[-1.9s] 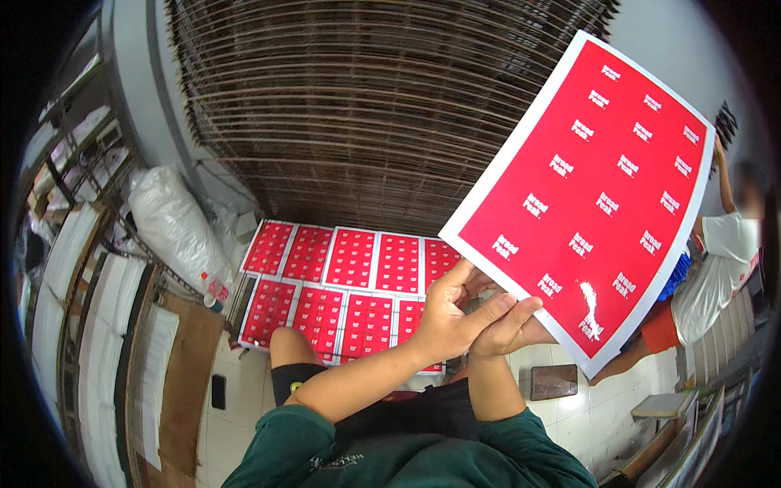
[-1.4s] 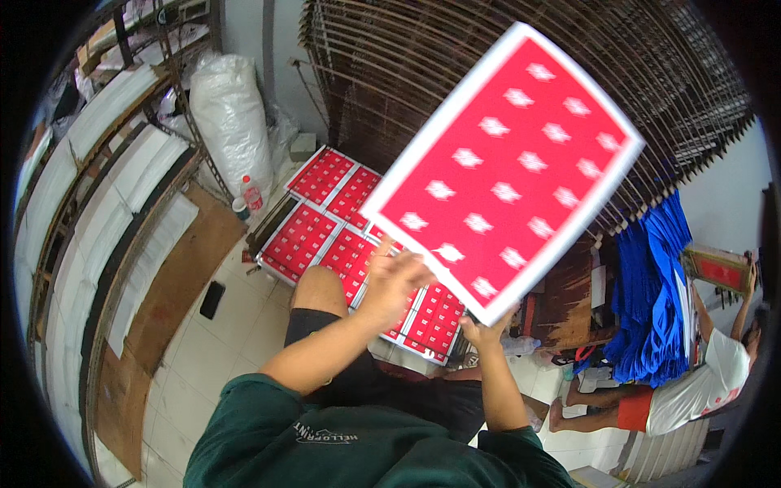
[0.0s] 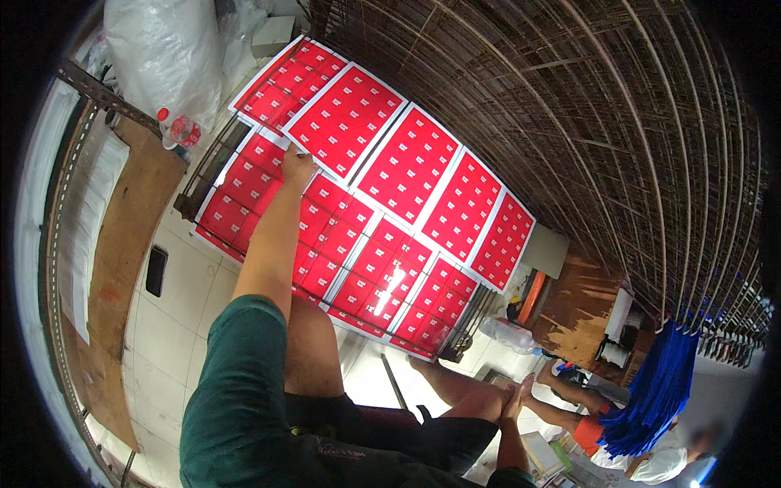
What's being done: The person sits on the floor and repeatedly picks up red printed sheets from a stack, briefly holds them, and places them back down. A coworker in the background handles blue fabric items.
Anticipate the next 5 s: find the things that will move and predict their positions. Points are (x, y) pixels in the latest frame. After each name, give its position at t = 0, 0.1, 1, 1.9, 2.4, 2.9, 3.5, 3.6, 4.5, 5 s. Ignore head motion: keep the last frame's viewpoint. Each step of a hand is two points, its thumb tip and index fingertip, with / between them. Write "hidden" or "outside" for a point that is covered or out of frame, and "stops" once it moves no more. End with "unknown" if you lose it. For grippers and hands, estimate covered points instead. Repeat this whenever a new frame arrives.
red printed sheet with white border: hidden hidden hidden hidden hidden hidden (679, 458) (679, 458) (673, 422) (687, 461)
left hand: (313, 155)/(308, 146) (312, 157)/(308, 149) (314, 160)/(310, 152) (314, 161)/(305, 152) (284, 179)/(276, 173) (272, 279)/(262, 254) (348, 371)/(353, 340) (339, 358)/(340, 328) (347, 362)/(346, 334) (375, 375)/(376, 344)
right hand: (523, 389)/(520, 385) (526, 387)/(515, 384) (526, 390)/(512, 389) (528, 391)/(514, 390) (520, 394)/(515, 388) (535, 401)/(548, 395) (635, 478)/(638, 472) (637, 476)/(638, 468) (660, 456)/(664, 441) (674, 475)/(679, 469)

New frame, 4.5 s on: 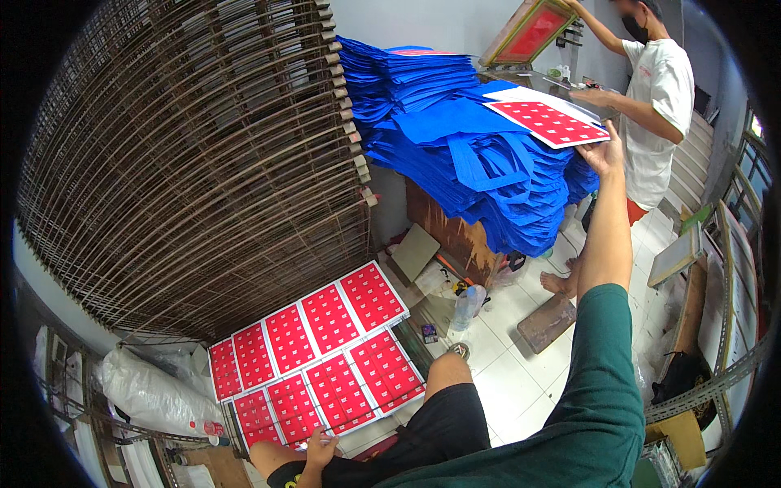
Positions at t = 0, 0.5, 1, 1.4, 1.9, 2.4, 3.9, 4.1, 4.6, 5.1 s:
red printed sheet with white border: (547, 122) (570, 79) (417, 125) (219, 295) (225, 275) (204, 355) (208, 362) (213, 356) (210, 365) (197, 378)
left hand: (338, 439)/(325, 428) (349, 430)/(335, 417) (347, 387)/(314, 334) (283, 405)/(264, 366) (280, 401)/(255, 377) (228, 439)/(211, 425) (234, 433)/(216, 424) (240, 423)/(226, 417) (235, 428)/(228, 426) (212, 413)/(207, 414)
right hand: (607, 122)/(590, 121) (601, 94)/(598, 85) (485, 251)/(527, 199) (301, 401)/(315, 355) (308, 432)/(285, 383) (453, 170)/(465, 151) (473, 117)/(472, 113) (504, 119)/(507, 109) (442, 259)/(441, 253) (462, 323)/(463, 319)

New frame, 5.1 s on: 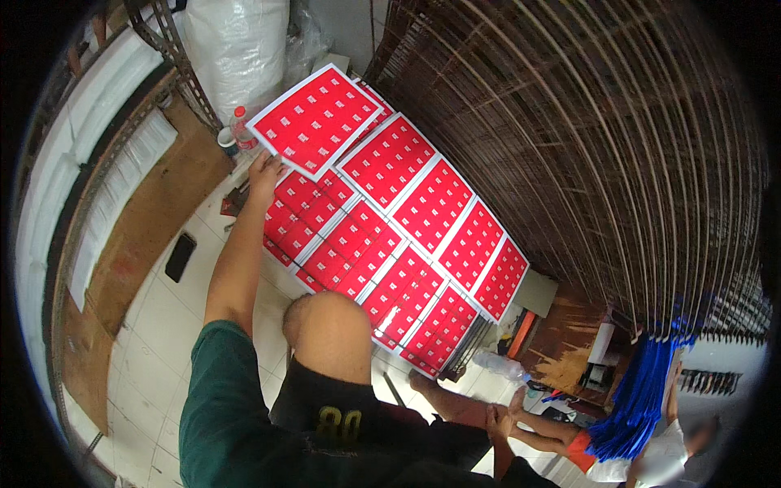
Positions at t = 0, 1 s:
red printed sheet with white border: (316, 120) (345, 127)
left hand: (280, 156)/(277, 148) (316, 151)/(308, 142)
right hand: (491, 407)/(494, 405) (507, 410)/(511, 416)

